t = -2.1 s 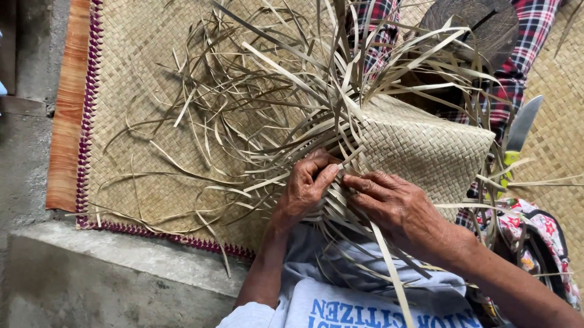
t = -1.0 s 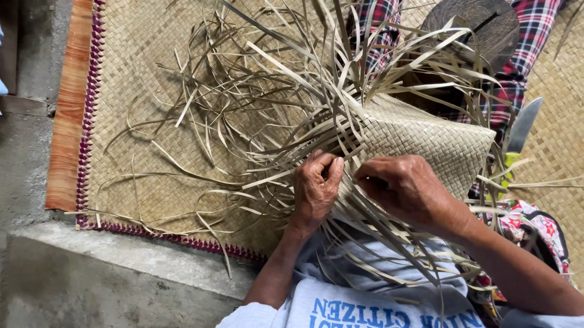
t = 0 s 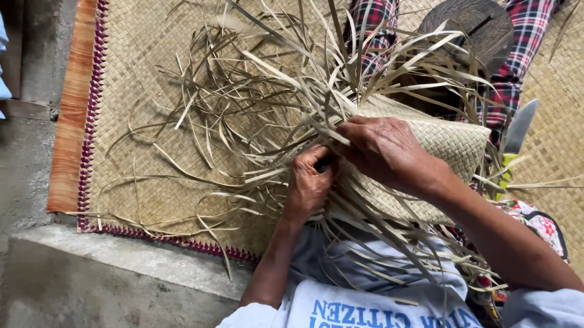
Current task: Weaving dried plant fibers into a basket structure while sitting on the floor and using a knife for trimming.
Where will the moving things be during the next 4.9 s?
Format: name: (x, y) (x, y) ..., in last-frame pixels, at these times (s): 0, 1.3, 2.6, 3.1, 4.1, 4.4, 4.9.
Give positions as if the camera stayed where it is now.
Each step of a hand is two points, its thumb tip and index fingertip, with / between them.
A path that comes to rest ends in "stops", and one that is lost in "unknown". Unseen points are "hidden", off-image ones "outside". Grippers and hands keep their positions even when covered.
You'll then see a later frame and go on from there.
right hand: (345, 154)/(342, 144) (367, 189)/(379, 184) (359, 134)/(353, 136) (349, 148)/(337, 149) (393, 169)/(400, 172) (365, 174)/(378, 177) (341, 146)/(356, 149)

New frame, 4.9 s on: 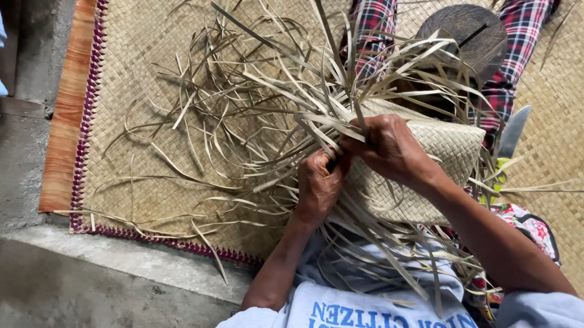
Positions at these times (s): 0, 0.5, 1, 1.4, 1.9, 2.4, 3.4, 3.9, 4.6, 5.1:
left hand: (352, 153)/(347, 168) (352, 156)/(346, 154) (352, 153)/(347, 157) (364, 152)/(359, 158) (355, 154)/(354, 164) (357, 153)/(353, 151) (231, 70)/(233, 78) (181, 56)/(191, 64) (345, 162)/(328, 157) (363, 146)/(348, 139)
right hand: (341, 148)/(356, 151) (366, 139)/(377, 147) (352, 145)/(358, 139) (356, 138)/(352, 141) (363, 147)/(362, 146) (514, 152)/(423, 171) (375, 208)/(361, 225) (460, 284)/(435, 282) (444, 158)/(437, 151) (367, 131)/(356, 133)

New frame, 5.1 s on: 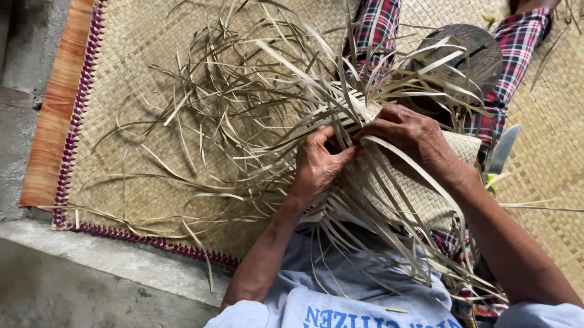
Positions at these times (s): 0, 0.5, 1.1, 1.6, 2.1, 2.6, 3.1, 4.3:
left hand: (365, 150)/(351, 143) (360, 147)/(349, 142) (361, 147)/(328, 110) (366, 138)/(348, 155) (355, 141)/(339, 149) (335, 151)/(333, 167) (324, 169)/(331, 168) (336, 167)/(334, 177)
right hand: (371, 135)/(361, 137) (360, 138)/(357, 136) (361, 138)/(370, 134) (387, 120)/(384, 128) outside/(568, 161) (376, 159)/(363, 146) (369, 161)/(361, 156) (375, 159)/(373, 159)

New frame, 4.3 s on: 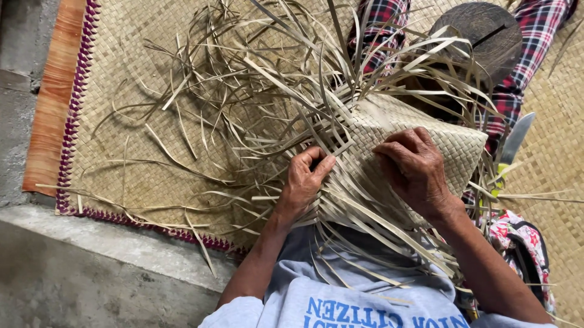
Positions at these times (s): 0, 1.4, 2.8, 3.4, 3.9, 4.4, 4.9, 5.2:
partly woven straw basket with loose strands: (396, 159) (387, 163) (391, 162) (379, 164) (374, 163) (379, 161) (375, 161) (368, 164)
left hand: (334, 157)/(333, 168) (325, 167)/(323, 174) (329, 159)/(332, 167) (330, 159)/(335, 167) (335, 166)/(340, 154) (336, 158)/(337, 166) (328, 155)/(336, 161) (334, 157)/(337, 161)
right hand: (377, 150)/(375, 151) (315, 163)/(322, 167) (553, 201)/(538, 205) (341, 178)/(339, 185) (301, 170)/(273, 131) (310, 145)/(329, 143) (336, 174)/(349, 182) (385, 175)/(376, 160)

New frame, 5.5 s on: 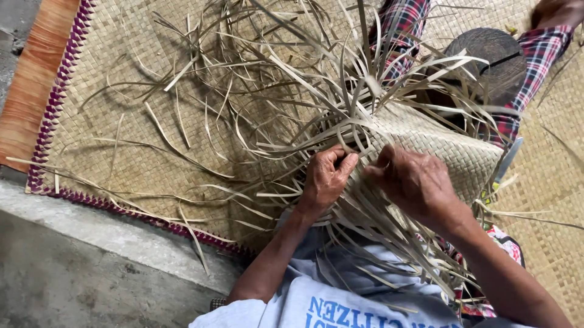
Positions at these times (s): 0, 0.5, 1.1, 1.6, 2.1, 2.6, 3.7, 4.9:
left hand: (357, 154)/(360, 160) (361, 156)/(362, 160) (360, 155)/(357, 163) (361, 153)/(354, 163) (365, 156)/(356, 166) (358, 146)/(359, 158) (371, 151)/(371, 155) (372, 144)/(370, 141)
right hand: (368, 171)/(386, 171) (360, 152)/(368, 168) (374, 130)/(389, 141) (361, 142)/(374, 138) (352, 131)/(374, 140) (392, 176)/(393, 179) (378, 137)/(374, 144) (370, 136)/(378, 137)

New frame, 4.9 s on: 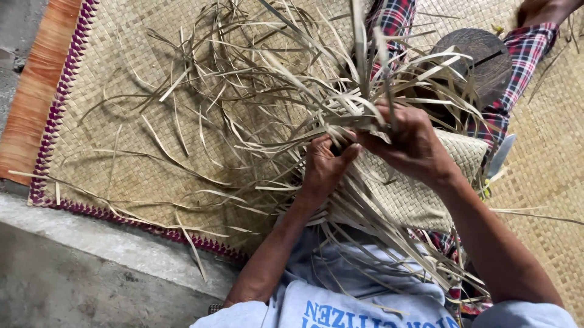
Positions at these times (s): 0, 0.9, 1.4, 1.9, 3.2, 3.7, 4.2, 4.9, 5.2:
left hand: (362, 147)/(360, 143) (363, 142)/(342, 135) (355, 140)/(341, 139) (359, 144)/(341, 147) (372, 148)/(362, 151) (372, 151)/(360, 155) (362, 145)/(361, 131) (362, 154)/(363, 140) (365, 144)/(355, 158)

